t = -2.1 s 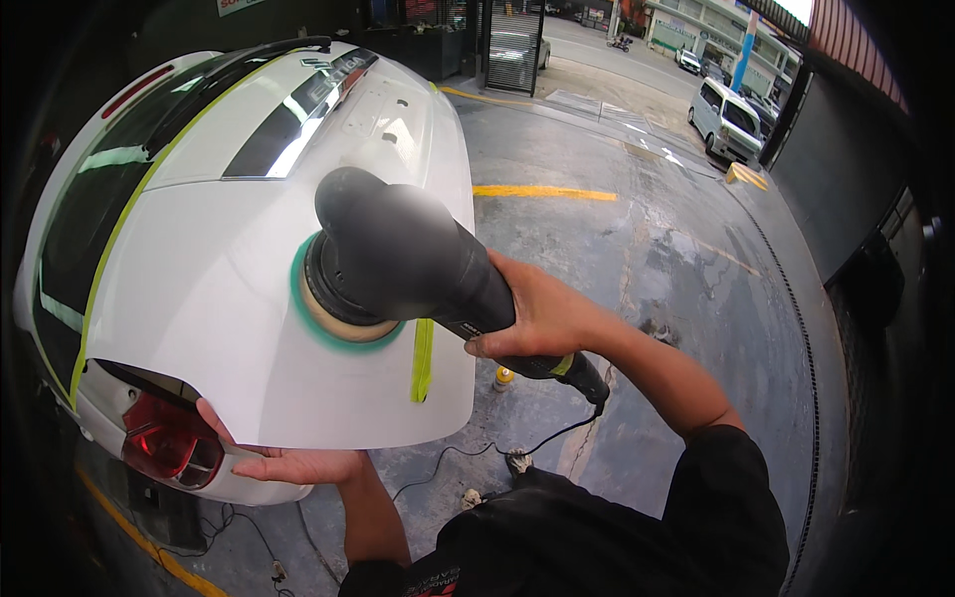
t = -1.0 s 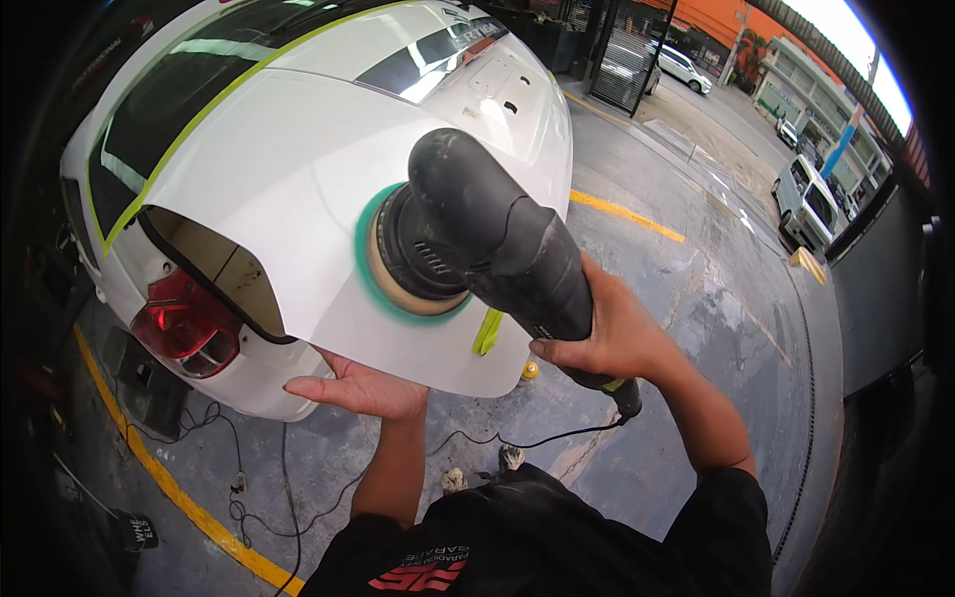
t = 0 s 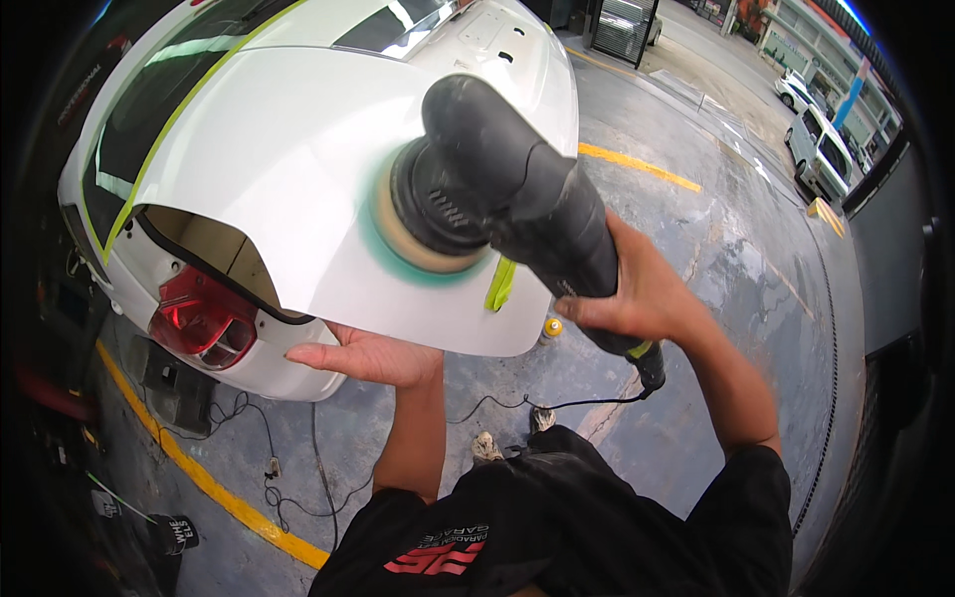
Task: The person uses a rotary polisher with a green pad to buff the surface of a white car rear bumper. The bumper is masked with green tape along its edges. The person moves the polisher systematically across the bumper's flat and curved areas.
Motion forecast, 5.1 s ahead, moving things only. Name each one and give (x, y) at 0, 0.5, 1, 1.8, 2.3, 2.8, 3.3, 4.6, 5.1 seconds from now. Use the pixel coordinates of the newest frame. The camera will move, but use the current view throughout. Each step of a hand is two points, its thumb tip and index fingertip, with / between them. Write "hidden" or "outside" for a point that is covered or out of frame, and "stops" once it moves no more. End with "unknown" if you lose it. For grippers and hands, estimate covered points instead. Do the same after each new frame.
black rotary polisher with green pad: (534, 216) (565, 130) (541, 144) (468, 243) (508, 191) (508, 255) (500, 251) (413, 171) (434, 188)
right hand: (567, 303)/(571, 212) (576, 167)/(578, 142) (562, 176)/(555, 148) (482, 311)/(506, 216) (516, 237)/(527, 191) (558, 269)/(549, 247) (634, 385)/(618, 360) (598, 330)/(600, 315) (610, 331)/(609, 316)

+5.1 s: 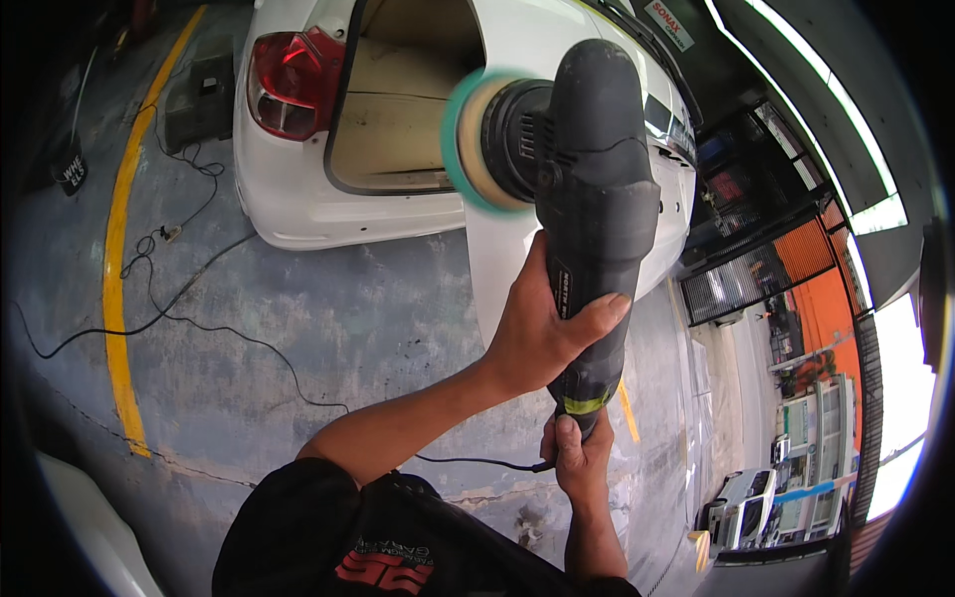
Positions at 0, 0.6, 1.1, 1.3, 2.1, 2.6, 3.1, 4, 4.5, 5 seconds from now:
black rotary polisher with green pad: (594, 209) (626, 255) (637, 278) (640, 272) (645, 280) (583, 283) (646, 277) (543, 290) (532, 287) (449, 372)
left hand: (628, 309)/(593, 244) (638, 338)/(612, 284) (657, 335)/(628, 289) (661, 328)/(631, 283) (674, 328)/(648, 291) (639, 325)/(616, 295) (676, 320)/(648, 282) (614, 350)/(588, 314) (606, 347)/(581, 311) (538, 410)/(502, 350)
right hand: (560, 417)/(562, 412) (566, 429)/(556, 427) (583, 425)/(571, 427) (583, 419)/(569, 424) (609, 405)/(603, 403) (586, 415)/(574, 371) (625, 399)/(600, 388) (554, 432)/(548, 395) (544, 429)/(541, 388) (504, 466)/(503, 411)

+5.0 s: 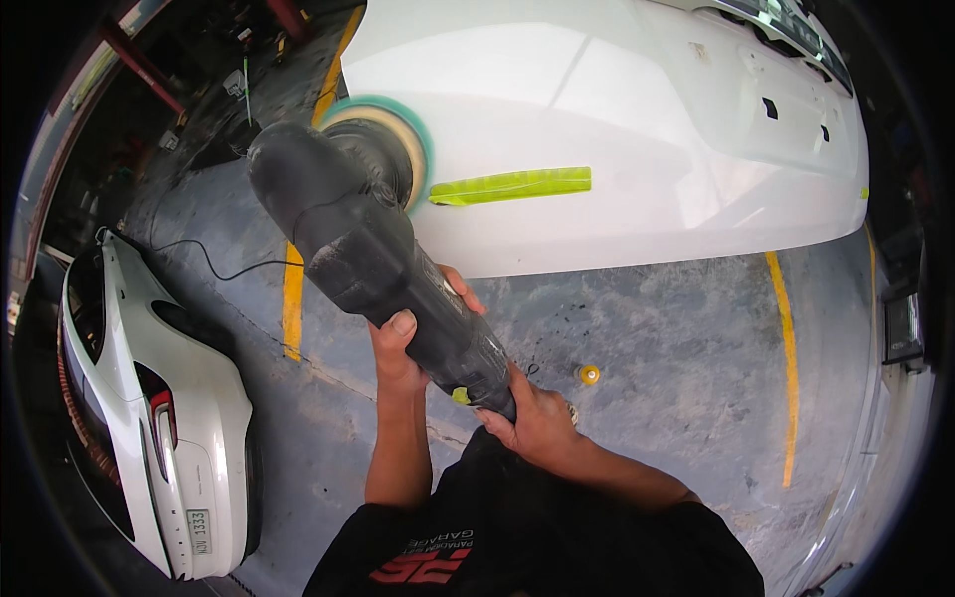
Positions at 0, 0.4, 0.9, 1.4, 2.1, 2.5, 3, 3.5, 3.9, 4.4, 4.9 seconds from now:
black rotary polisher with green pad: (373, 269) (397, 328) (604, 335) (595, 328) (636, 165) (462, 197) (653, 170) (434, 185) (569, 174) (678, 205) (560, 196)
left hand: (403, 320)/(430, 256) (429, 380)/(439, 299) (651, 409)/(648, 365) (654, 402)/(655, 357) (676, 256)/(639, 182) (521, 237)/(540, 203) (691, 251)/(654, 183) (469, 228)/(505, 191) (644, 241)/(642, 207) (719, 279)/(689, 212) (607, 264)/(609, 226)
right hand: (476, 417)/(503, 355) (508, 451)/(530, 389) (610, 461)/(630, 424) (620, 458)/(644, 419) (638, 382)/(653, 356) (559, 387)/(599, 326) (620, 398)/(624, 379) (532, 401)/(552, 340) (594, 409)/(609, 358) (641, 415)/(624, 387) (559, 416)/(574, 375)

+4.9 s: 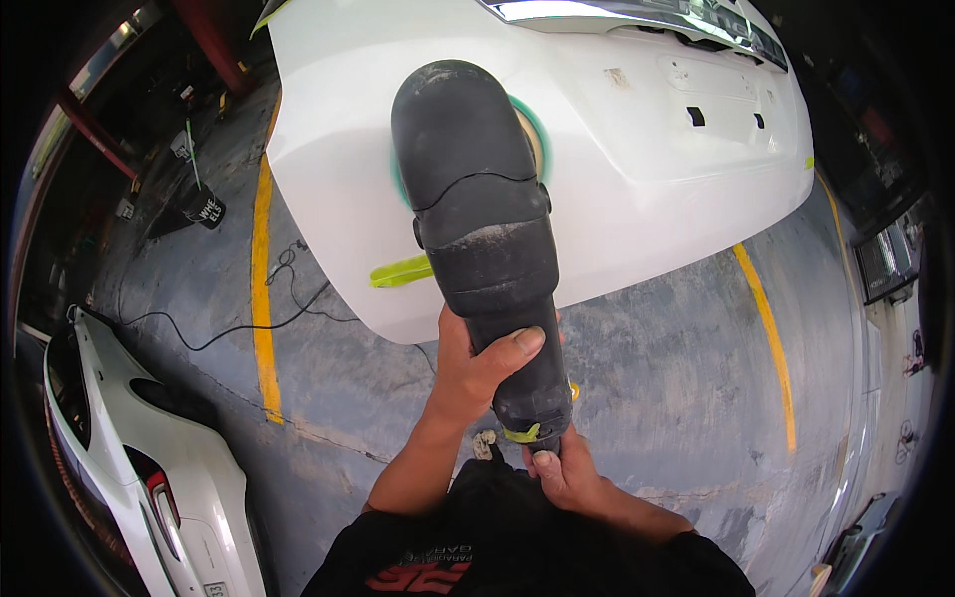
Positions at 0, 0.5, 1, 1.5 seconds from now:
black rotary polisher with green pad: (489, 257) (356, 291) (524, 242) (353, 299)
left hand: (533, 333)/(535, 287) (384, 350)/(418, 286) (560, 322)/(543, 264) (391, 339)/(409, 273)
right hand: (526, 456)/(537, 413) (467, 461)/(489, 402) (556, 442)/(557, 405) (480, 444)/(496, 381)

